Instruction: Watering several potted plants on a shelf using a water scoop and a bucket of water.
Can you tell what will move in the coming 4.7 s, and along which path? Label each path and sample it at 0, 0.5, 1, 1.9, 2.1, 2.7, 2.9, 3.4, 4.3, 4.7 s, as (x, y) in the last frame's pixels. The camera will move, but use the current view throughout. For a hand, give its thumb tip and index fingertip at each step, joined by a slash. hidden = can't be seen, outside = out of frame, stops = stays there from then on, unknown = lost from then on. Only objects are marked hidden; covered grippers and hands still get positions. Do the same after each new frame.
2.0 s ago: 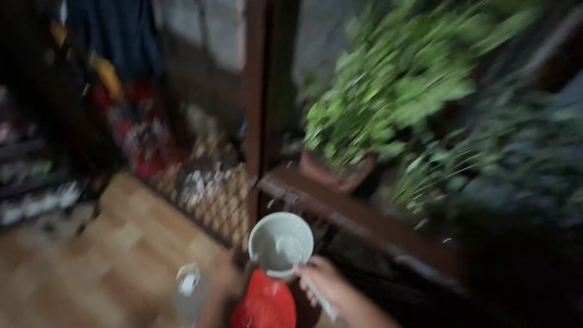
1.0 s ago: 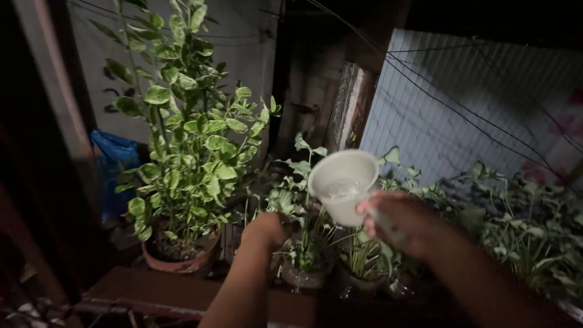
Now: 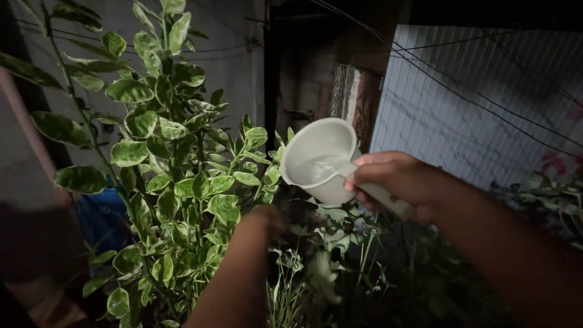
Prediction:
pale gray plastic water scoop: (321, 160) (259, 131) (229, 130) (216, 127) (228, 125) (294, 124) (330, 127) (426, 135) (533, 149) outside
left hand: (292, 231)/(288, 224) (251, 198)/(255, 184) (233, 212)/(235, 184) (236, 209)/(221, 203) (246, 208)/(233, 199) (294, 211)/(279, 203) (319, 211)/(304, 204) (375, 220)/(356, 211) (456, 233)/(435, 222) (489, 232)/(463, 225)
right hand: (351, 182)/(349, 185) (293, 133)/(292, 147) (260, 135)/(260, 145) (247, 134)/(249, 147) (259, 133)/(259, 144) (324, 134)/(322, 141) (361, 136)/(357, 143) (458, 147)/(452, 155) (571, 169)/(565, 178) outside

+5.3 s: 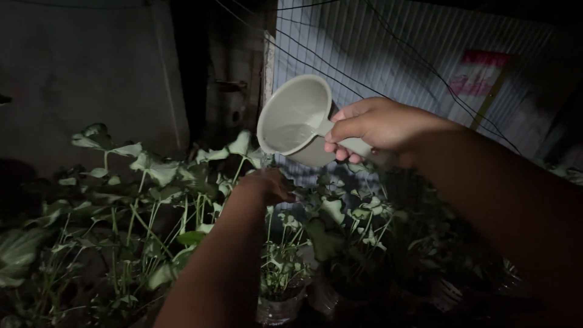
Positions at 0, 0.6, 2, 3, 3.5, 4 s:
pale gray plastic water scoop: (297, 119) (369, 112) (546, 131) outside outside outside
left hand: (294, 204)/(288, 192) (340, 197)/(327, 192) (473, 208)/(450, 200) (527, 205)/(507, 203) (523, 192)/(511, 187) outside/(578, 174)
right hand: (330, 137)/(329, 147) (401, 132)/(394, 138) outside/(571, 157) outside outside outside

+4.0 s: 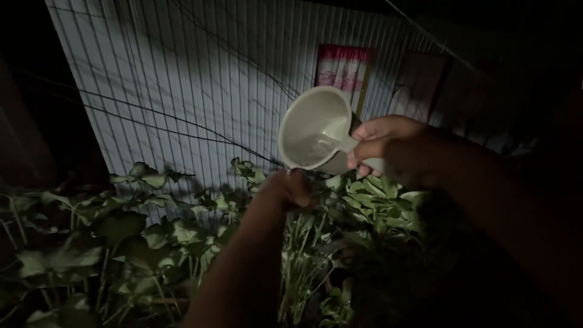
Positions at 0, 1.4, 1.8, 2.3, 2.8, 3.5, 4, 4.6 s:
pale gray plastic water scoop: (317, 130) (118, 137) outside outside (9, 238) outside outside outside
left hand: (312, 199)/(308, 186) (157, 246)/(148, 235) (101, 258)/(97, 246) outside/(3, 234) (14, 264)/(29, 255) outside outside outside
right hand: (353, 154)/(351, 150) (168, 175)/(180, 173) (18, 194)/(46, 195) outside outside/(28, 278) outside outside outside

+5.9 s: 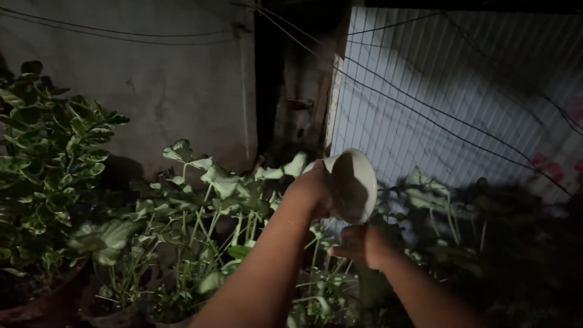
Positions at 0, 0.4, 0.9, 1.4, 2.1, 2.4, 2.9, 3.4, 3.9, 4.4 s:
pale gray plastic water scoop: (347, 186) (312, 182) (281, 175) (230, 164) (132, 169) (110, 173) (89, 216) outside outside outside
left hand: (332, 215)/(315, 163) (297, 212)/(283, 157) (260, 206)/(249, 150) (215, 191)/(196, 137) (115, 196)/(103, 145) (103, 201)/(81, 157) (71, 240)/(65, 224) outside outside outside
right hand: (334, 253)/(347, 240) (296, 257)/(310, 235) (266, 256)/(281, 237) (205, 248)/(224, 229) (143, 238)/(169, 214) (129, 235)/(153, 223) (149, 252)/(145, 252) (92, 320)/(84, 324) outside outside

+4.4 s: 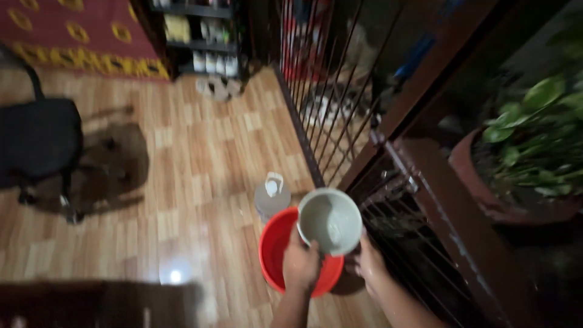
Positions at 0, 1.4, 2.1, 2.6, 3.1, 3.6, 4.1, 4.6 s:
pale gray plastic water scoop: (329, 221) (298, 238) (282, 251) (285, 252) (296, 259) (297, 246) (294, 240) (285, 242)
left hand: (316, 245)/(302, 223) (294, 249)/(285, 236) (291, 267)/(280, 244) (288, 265)/(283, 244) (290, 265)/(282, 257) (295, 257)/(283, 250) (291, 252)/(280, 238) (289, 255)/(288, 237)
right hand: (364, 232)/(351, 236) (323, 239)/(328, 234) (309, 261)/(315, 244) (308, 262)/(313, 245) (308, 260)/(314, 244) (310, 252)/(316, 238) stops

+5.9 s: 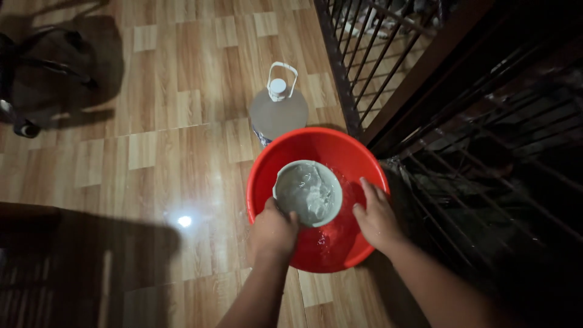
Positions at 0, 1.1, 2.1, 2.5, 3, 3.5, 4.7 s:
right hand: (357, 202)/(366, 175) outside unknown

